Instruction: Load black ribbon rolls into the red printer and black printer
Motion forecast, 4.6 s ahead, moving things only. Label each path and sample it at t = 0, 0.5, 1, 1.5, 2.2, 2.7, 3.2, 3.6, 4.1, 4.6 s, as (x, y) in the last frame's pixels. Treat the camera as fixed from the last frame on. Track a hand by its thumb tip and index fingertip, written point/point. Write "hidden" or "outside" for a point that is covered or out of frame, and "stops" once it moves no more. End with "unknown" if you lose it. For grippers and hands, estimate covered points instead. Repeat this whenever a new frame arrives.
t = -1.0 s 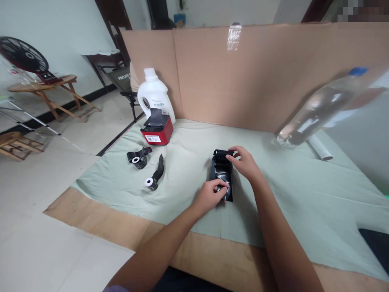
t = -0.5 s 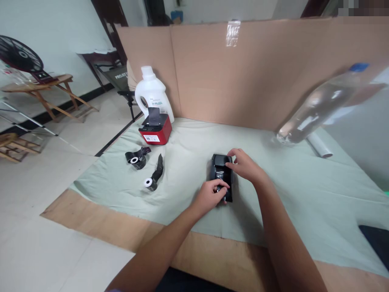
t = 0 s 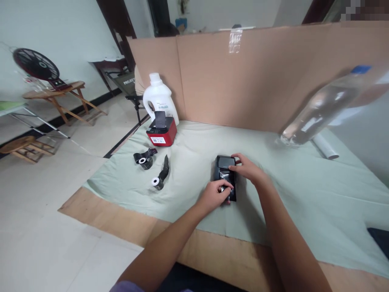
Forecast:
black printer: (226, 173) (223, 171) (286, 157) (301, 162) (307, 159) (307, 165) stops
red printer: (162, 132) (162, 132) (162, 132) (162, 132) (162, 132) (162, 132) (178, 130) (224, 154) (225, 160) (225, 161)
left hand: (231, 190)/(233, 190) (209, 166)/(208, 165) (288, 155)/(284, 151) (305, 155)/(301, 155) (230, 153)/(232, 149) (153, 127)/(156, 129) unknown
right hand: (229, 166)/(230, 158) (212, 174)/(229, 155) (282, 163)/(302, 149) (300, 161)/(316, 153) (294, 158)/(325, 144) (163, 141)/(174, 127) (175, 142)/(188, 122) (218, 169)/(236, 149) (221, 176)/(238, 158) (221, 177)/(239, 159)

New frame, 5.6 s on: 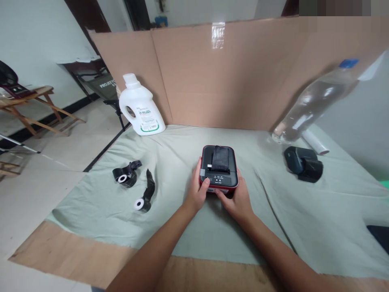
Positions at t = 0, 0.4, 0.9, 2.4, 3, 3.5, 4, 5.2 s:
black ribbon roll: hidden hidden hidden (219, 158) (216, 165) (218, 159) (119, 181) (131, 190)
left hand: (208, 177)/(201, 158) (204, 177)/(201, 159) (203, 175)/(201, 161) (207, 175)/(196, 175) (213, 160)/(220, 162) (213, 164)/(216, 161) (130, 179)/(123, 178) (146, 209)/(143, 204)

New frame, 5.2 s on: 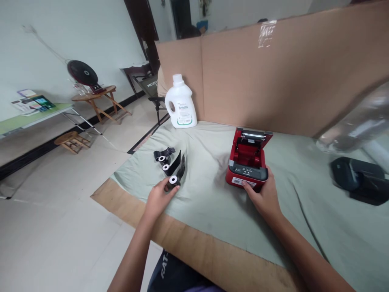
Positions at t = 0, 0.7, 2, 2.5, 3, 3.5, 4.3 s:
black ribbon roll: (174, 181) (228, 154) (244, 159) (248, 163) hidden hidden hidden
left hand: (178, 187)/(174, 183) (229, 141)/(224, 148) (253, 176)/(254, 180) (249, 173)/(251, 175) (251, 179)/(249, 184) (234, 162)/(231, 161) (233, 157)/(230, 160)
right hand: (243, 180)/(260, 162) (238, 153)/(231, 145) (252, 160)/(247, 156) (256, 152)/(260, 153) (263, 161)/(264, 154) (264, 164)/(266, 155) (265, 165)/(263, 156)

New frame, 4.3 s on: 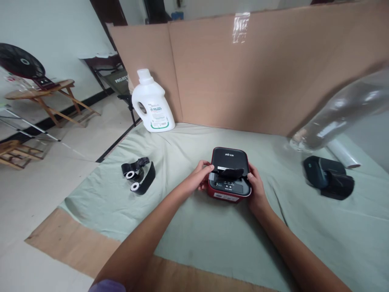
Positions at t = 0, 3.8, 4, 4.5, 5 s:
black printer: (327, 177) (270, 181) (236, 182) (227, 183) (230, 185)
red printer: (229, 176) (153, 140) stops
left hand: (213, 167)/(211, 168) (172, 196)/(178, 184) (216, 221)/(225, 204) (214, 237)/(225, 218) (211, 189)/(219, 173)
right hand: (246, 173)/(244, 162) (260, 176)/(273, 163) (228, 180)/(238, 169) (218, 182)/(231, 167) (245, 182)/(240, 170)

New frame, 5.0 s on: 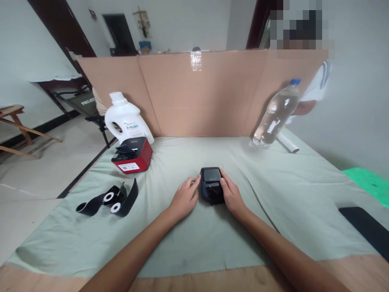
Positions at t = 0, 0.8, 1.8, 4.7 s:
black ribbon roll: (120, 208) (120, 208) (120, 208) (115, 194)
left hand: (196, 192)/(201, 175) (192, 193)/(201, 180) (200, 181)/(199, 164) (124, 193)/(116, 193)

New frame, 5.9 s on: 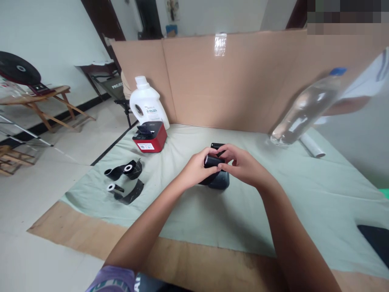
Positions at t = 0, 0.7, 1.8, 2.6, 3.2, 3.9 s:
black printer: (219, 178) (219, 178) (219, 178) (215, 173) (215, 172) (216, 170)
left hand: (221, 167)/(221, 155) (218, 188)/(211, 175) (219, 188)/(215, 177) (217, 192)/(222, 193) (212, 169)/(210, 159) (211, 165)/(211, 159)

